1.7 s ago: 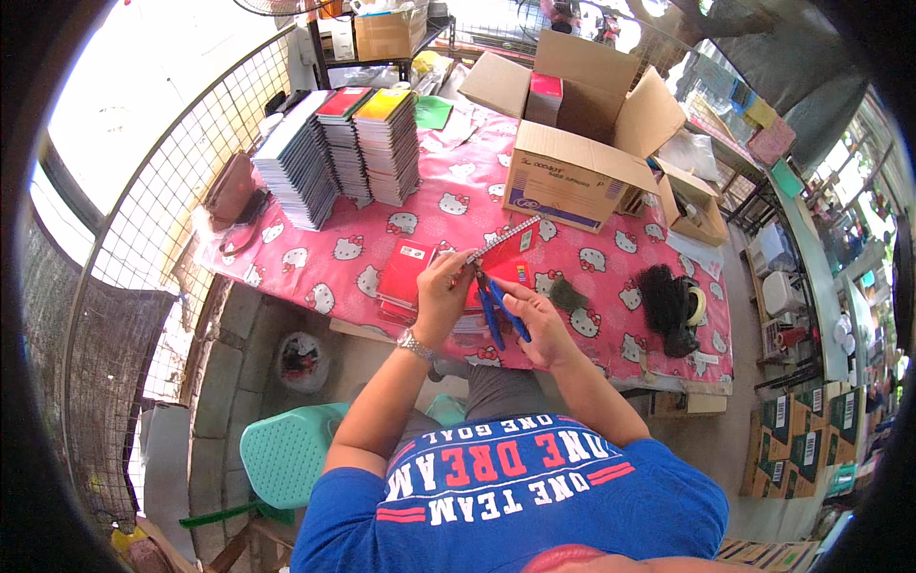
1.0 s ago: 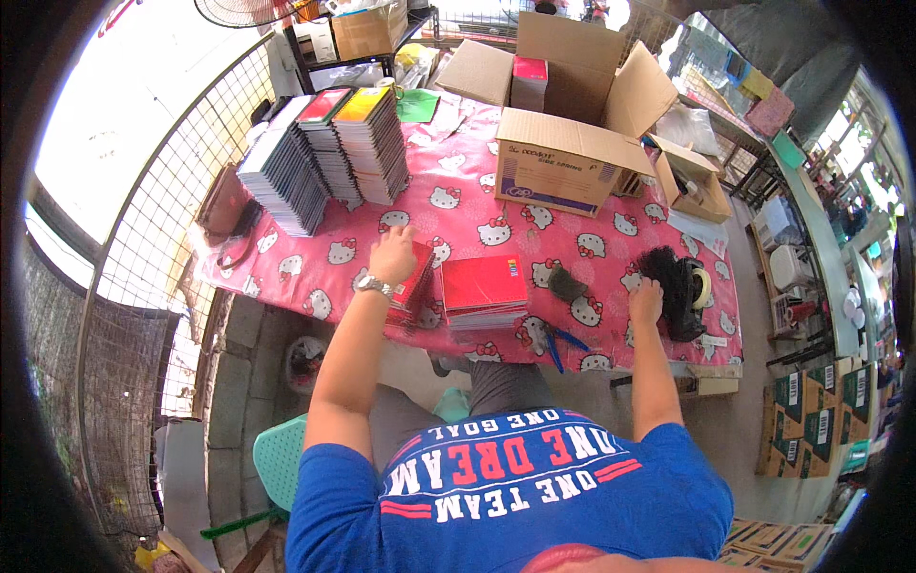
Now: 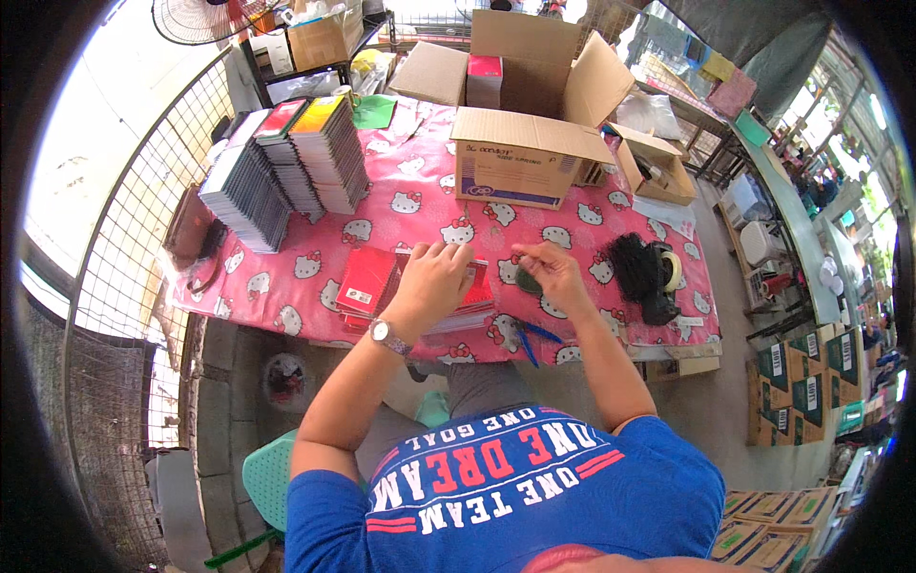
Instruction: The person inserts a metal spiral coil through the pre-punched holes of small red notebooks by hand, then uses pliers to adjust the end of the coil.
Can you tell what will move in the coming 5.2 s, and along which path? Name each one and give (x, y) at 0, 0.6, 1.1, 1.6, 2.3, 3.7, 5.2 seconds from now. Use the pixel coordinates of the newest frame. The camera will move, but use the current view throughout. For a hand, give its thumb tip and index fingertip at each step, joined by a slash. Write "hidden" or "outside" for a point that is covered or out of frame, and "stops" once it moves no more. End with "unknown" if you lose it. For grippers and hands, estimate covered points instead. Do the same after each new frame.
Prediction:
blue-handled pliers: (530, 337) (530, 337) (530, 337) (530, 337) (530, 337) (530, 336) (497, 281)
dark green pad: (528, 281) (528, 281) hidden hidden (501, 257) (529, 285) (529, 285)
small red notebook: (452, 279) (450, 280) (446, 280) (451, 280) (460, 283) (459, 259) (416, 234)
black metal spiral coil: (499, 259) (491, 260) (489, 258) (473, 265) (473, 259) (469, 234) (410, 216)
left hand: (467, 271)/(465, 258) (475, 266)/(471, 255) (476, 277)/(486, 257) (473, 275)/(465, 257) (453, 270)/(448, 248) (440, 258)/(435, 253) (399, 259)/(394, 249)
right hand: (525, 261)/(520, 248) (507, 268)/(501, 253) (509, 262)/(500, 247) (525, 267)/(537, 259) (518, 266)/(492, 252) (523, 346)/(537, 318) (494, 291)/(492, 271)

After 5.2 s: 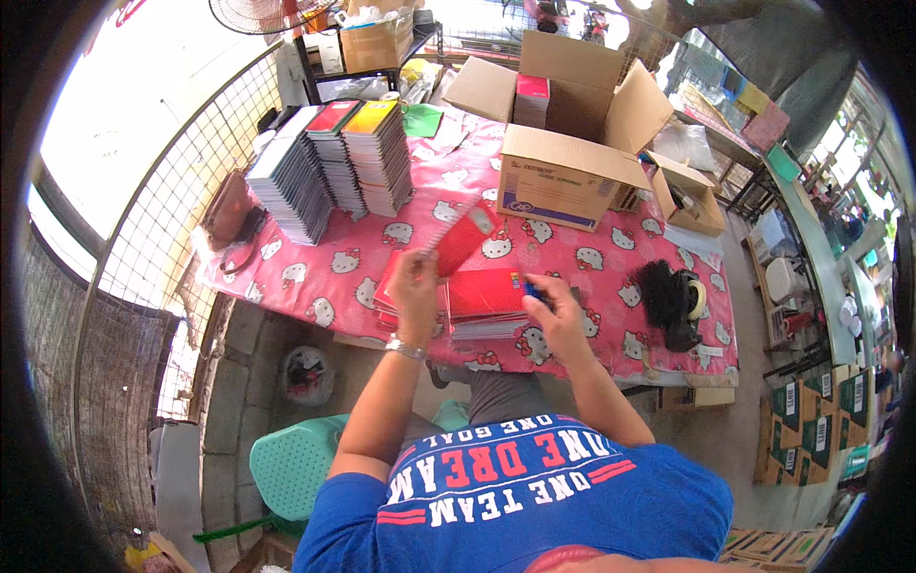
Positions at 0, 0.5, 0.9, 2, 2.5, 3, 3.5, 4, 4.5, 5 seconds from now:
blue-handled pliers: (532, 292) (553, 348) stops
dark green pad: (574, 298) (574, 298) (574, 298) (574, 298) (561, 277) (552, 263) (568, 275) (533, 265) (530, 248) (552, 302)
small red notebook: (461, 239) (404, 280) stops
small red notebook: (485, 292) (485, 292) (485, 292) (492, 288) (491, 287) (491, 290) (498, 296) (500, 293) (495, 291) (503, 279)
black metal spiral coil: hidden hidden hidden (528, 276) (526, 269) (501, 278) (519, 287) (514, 276) (506, 267) (515, 262)
left hand: (440, 263)/(436, 253) (399, 277)/(391, 265) (507, 316)/(509, 304) (512, 279)/(509, 269) (511, 288)/(517, 271) (503, 290)/(495, 268) (514, 298)/(507, 273) (511, 290)/(507, 264) (489, 275)/(487, 255) (484, 275)/(478, 257)
right hand: (527, 303)/(527, 283) (658, 287)/(664, 282) (666, 279)/(669, 276) (539, 283)/(536, 268) (539, 285)/(535, 261) (545, 280)/(545, 265) (563, 285)/(536, 269) (544, 279)/(522, 264) (537, 254)/(510, 244) (544, 245)/(538, 249)

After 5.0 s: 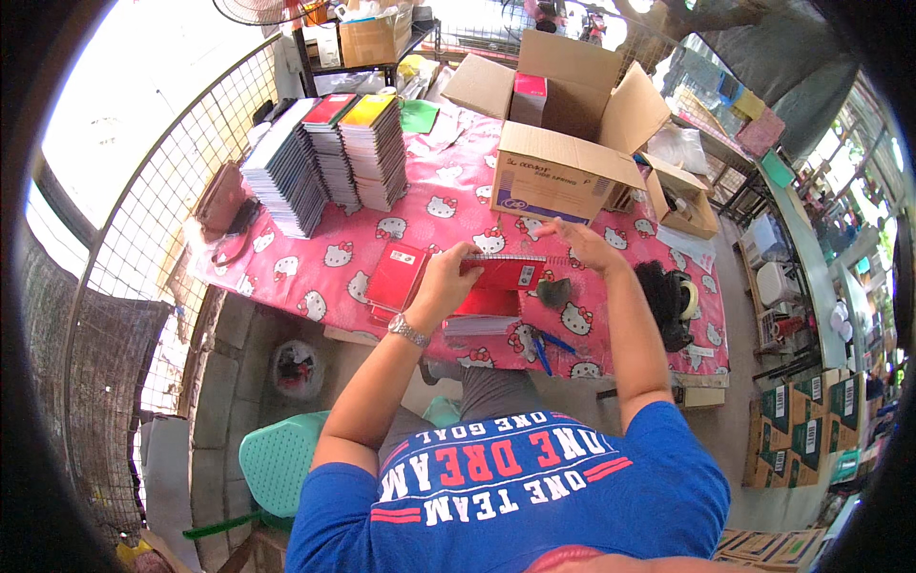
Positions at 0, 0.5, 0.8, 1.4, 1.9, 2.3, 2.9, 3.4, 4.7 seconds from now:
blue-handled pliers: (547, 345) (547, 345) (547, 345) (547, 345) (547, 345) (547, 345) (557, 305) (489, 299) hidden
small red notebook: (504, 274) (495, 265) (494, 264) (494, 266) (496, 270) (498, 268) (503, 274) (506, 268) (485, 255)
black metal spiral coil: (515, 258) (493, 257) (491, 256) (490, 259) (491, 262) (499, 251) (505, 260) (504, 255) (465, 243)
left hand: (483, 270)/(478, 252) (481, 269)/(478, 255) (481, 268)/(478, 256) (479, 270)/(476, 258) (483, 273)/(475, 256) (473, 267)/(465, 259) (478, 267)/(469, 253) (467, 274)/(470, 264) (482, 247)/(482, 244)
right hand: (544, 242)/(538, 246) (499, 263)/(505, 251) (500, 256)/(505, 248) (498, 263)/(502, 253) (500, 283)/(497, 263) (536, 229)/(534, 218) (543, 320)/(558, 291) (488, 312)/(493, 280) (509, 301)/(511, 288)

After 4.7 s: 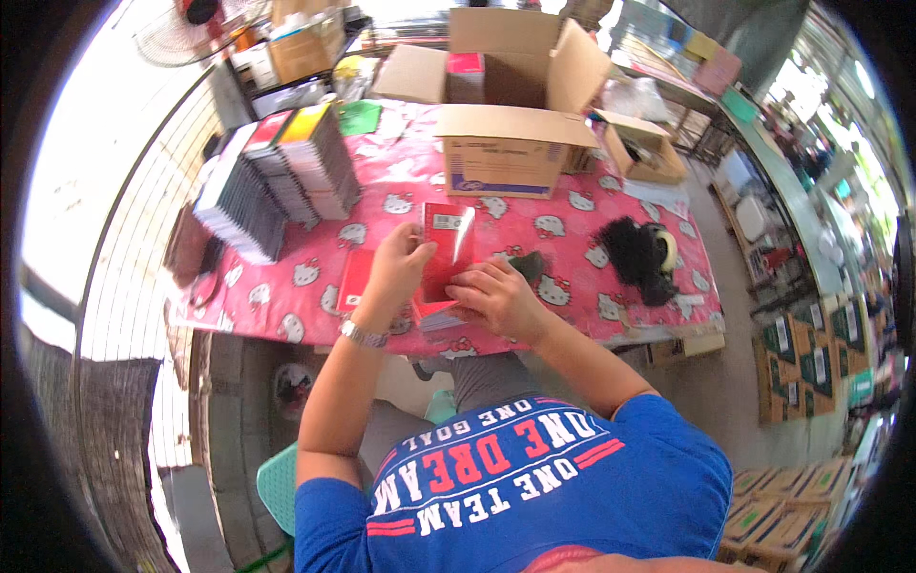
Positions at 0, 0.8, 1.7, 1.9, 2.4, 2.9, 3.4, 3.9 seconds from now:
dark green pad: (528, 268) (528, 268) (528, 268) (528, 268) (528, 268) (521, 250) (514, 234) (499, 250)
small red notebook: (447, 246) (371, 279) stops
small red notebook: (439, 301) (458, 274) (459, 273) (459, 277) (458, 277) (457, 279) (453, 278) (461, 280)
black metal spiral coil: hidden hidden (494, 249) (491, 254) (490, 263) (486, 256) (469, 268) (473, 261)
left hand: (441, 239)/(442, 236) (481, 269)/(461, 258) (474, 266)/(475, 254) (474, 270)/(477, 257) (473, 270)/(475, 258) (475, 279)/(476, 263) (466, 281)/(456, 260) (459, 273)/(450, 251)
right hand: (478, 288)/(478, 276) (603, 258)/(608, 255) (503, 260)/(494, 245) (504, 262)/(495, 249) (498, 271)/(494, 257) (500, 257)/(495, 247) (528, 233)/(507, 220) (511, 257)/(490, 250)

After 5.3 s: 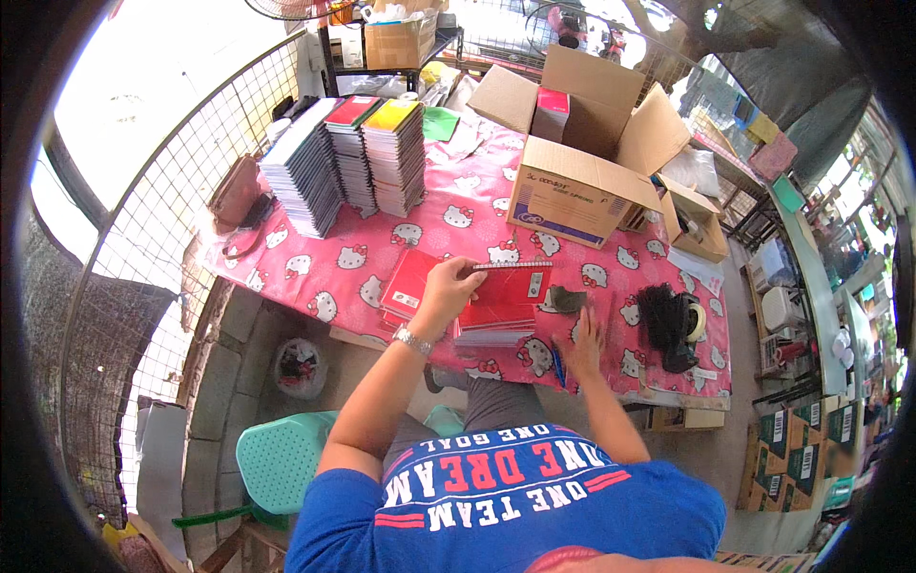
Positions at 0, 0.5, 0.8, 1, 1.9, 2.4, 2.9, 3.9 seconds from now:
blue-handled pliers: (558, 361) (524, 312) (513, 313) (509, 325) (556, 355) stops
small red notebook: (510, 284) (523, 267) (512, 266) (507, 263) (411, 280) stops
small red notebook: (495, 314) (495, 314) (495, 314) (495, 314) (495, 314) (520, 307) (506, 308) (480, 331)
left hand: (487, 274)/(483, 270) (500, 284)/(502, 270) (485, 288)/(489, 273) (478, 286)/(481, 272) (511, 328)/(511, 316) (508, 301)/(510, 291) (516, 297)/(514, 284) (529, 304)/(520, 286)
right hand: (553, 340)/(581, 313) (523, 340)/(539, 296) (514, 338)/(523, 300) (520, 333)/(505, 313) (622, 311)/(634, 297) (553, 298)/(548, 286) (550, 296)/(537, 287) (554, 284)/(572, 280)

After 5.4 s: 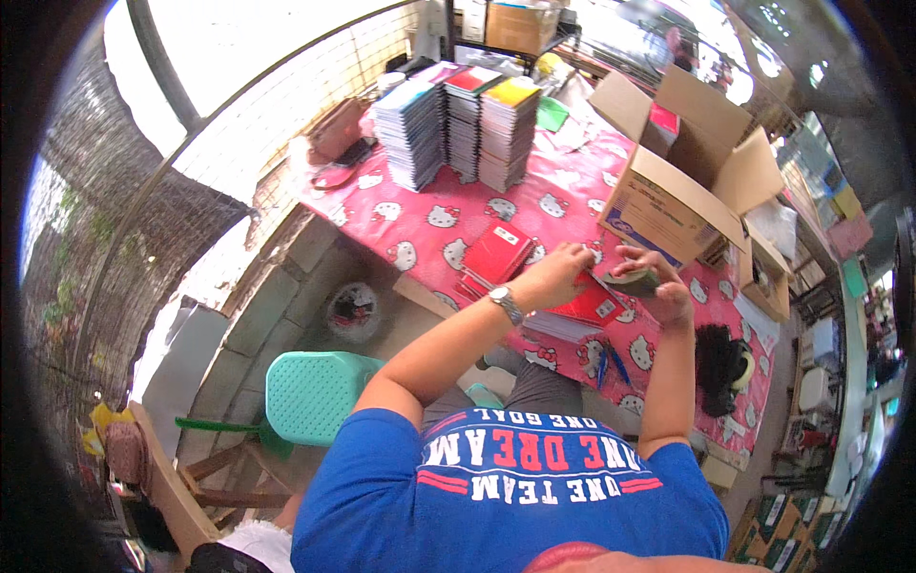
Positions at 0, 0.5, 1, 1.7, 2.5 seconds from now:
blue-handled pliers: (610, 361) (610, 361) (612, 330) (618, 323) (619, 370)
dark green pad: (631, 282) (637, 316) (644, 320) stops
small red notebook: (588, 299) (602, 293) (591, 279) (586, 243) (508, 247)
black metal spiral coil: (603, 286) (613, 274) (598, 261) (589, 242) hidden
left hand: (583, 287)/(591, 266) (581, 271)/(581, 259) (571, 266)/(571, 259) (554, 234)/(565, 222) (568, 309)/(576, 295)
right hand: (641, 300)/(622, 270) (619, 313)/(633, 296) (600, 341)/(625, 317) (606, 327)/(616, 305) (691, 354)/(697, 352)

